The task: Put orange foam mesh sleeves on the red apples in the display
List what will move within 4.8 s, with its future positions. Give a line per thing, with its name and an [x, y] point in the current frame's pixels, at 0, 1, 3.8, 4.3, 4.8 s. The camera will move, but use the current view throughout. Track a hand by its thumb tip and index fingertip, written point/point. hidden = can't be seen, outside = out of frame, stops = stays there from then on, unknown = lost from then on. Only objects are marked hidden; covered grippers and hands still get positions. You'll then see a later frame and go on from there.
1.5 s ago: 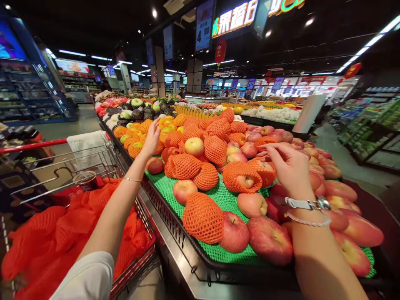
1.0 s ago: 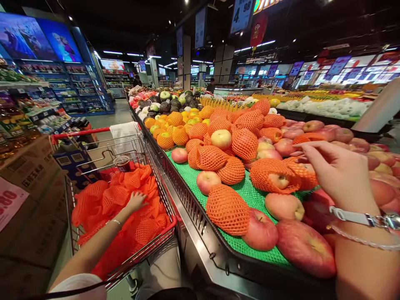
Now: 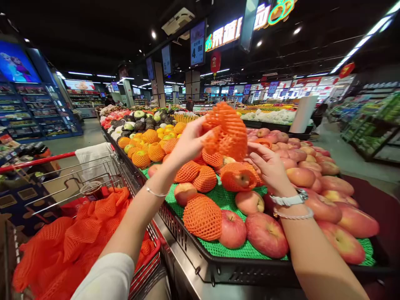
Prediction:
orange foam mesh sleeve: [225, 132] [240, 150] hidden hidden [241, 164]
large red apple: [267, 235] [267, 235] [215, 135] [228, 152] [230, 156]
left hand: [225, 130]/[223, 130] [236, 157]/[230, 160] [206, 130]/[213, 129] [228, 144]/[226, 144] [240, 159]/[230, 142]
right hand: [244, 151]/[240, 145] [255, 145]/[263, 149] unknown

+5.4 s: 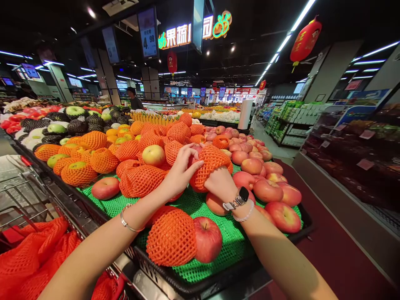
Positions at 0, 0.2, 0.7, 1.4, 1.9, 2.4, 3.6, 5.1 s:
orange foam mesh sleeve: [210, 166] [211, 166] [212, 160] [210, 161] [201, 158] [202, 160] [203, 150] [207, 160]
large red apple: [201, 160] [203, 161] [202, 158] [204, 161] [197, 158] [197, 160] [199, 152] [204, 161]
left hand: [203, 162]/[198, 163] [206, 164]/[201, 159] [211, 173]/[196, 169] [197, 152]/[189, 159] [190, 143]/[190, 153] [190, 144]/[193, 152] [185, 146]/[194, 143] [187, 153]/[201, 149]
right hand: [198, 167]/[188, 158] [199, 165]/[188, 158] [200, 167]/[188, 153] [213, 165]/[216, 171] [216, 155]/[207, 156] [224, 147]/[218, 150] [215, 150]/[215, 148] [215, 159]/[216, 163]

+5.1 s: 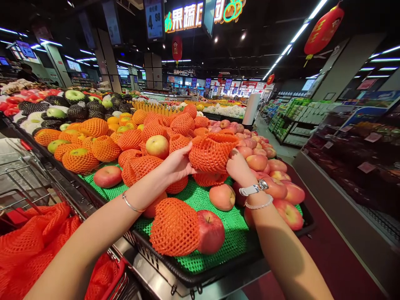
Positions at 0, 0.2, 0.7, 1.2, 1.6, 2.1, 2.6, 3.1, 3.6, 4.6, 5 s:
orange foam mesh sleeve: [212, 153] [212, 149] [208, 144] [212, 141] [214, 138] [217, 144] [223, 146] [206, 159] [212, 155] [209, 145] [217, 158]
large red apple: [209, 155] [209, 150] [205, 145] [210, 142] [212, 140] [217, 145] [222, 147] [208, 157] [213, 153] [209, 145] [217, 158]
left hand: [193, 145]/[208, 142] [194, 143]/[208, 139] [190, 138]/[200, 133] unknown
right hand: [221, 153]/[222, 157] [228, 150]/[223, 146] [199, 161]/[213, 136] [202, 153]/[223, 131] [219, 144]/[212, 134] [232, 136]/[216, 139] [238, 135]/[219, 139] [216, 147]/[211, 139] [218, 144]/[214, 137] [224, 142]/[220, 135] [243, 132]/[213, 135]

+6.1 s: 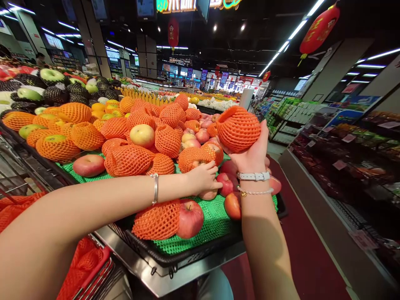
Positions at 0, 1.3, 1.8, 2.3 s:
orange foam mesh sleeve: [238, 129] [211, 196] stops
large red apple: [238, 129] [212, 196] stops
small pale pink apple: [208, 188] [178, 189] stops
left hand: [199, 188]/[217, 189] [129, 154]/[134, 149] [55, 255]/[55, 255] unknown
right hand: [261, 117]/[240, 111] [199, 193]/[198, 187] unknown

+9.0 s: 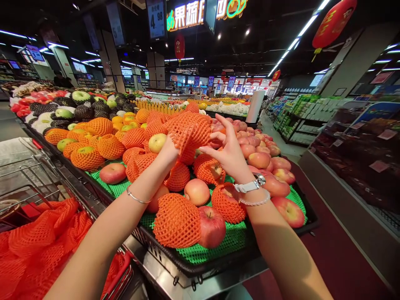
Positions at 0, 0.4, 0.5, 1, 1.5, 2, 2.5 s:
orange foam mesh sleeve: [189, 135] [199, 137] [203, 137] [208, 135] [220, 130] [216, 131] [228, 149]
large red apple: [197, 141] [198, 138] [201, 138] [208, 135] [220, 131] [216, 129] [229, 145]
right hand: [198, 146]/[212, 119] [222, 134]/[227, 114] [223, 133]/[229, 114] [223, 125]/[210, 125] [221, 129]/[230, 117] [211, 144]/[230, 117] [258, 123]/[236, 120]

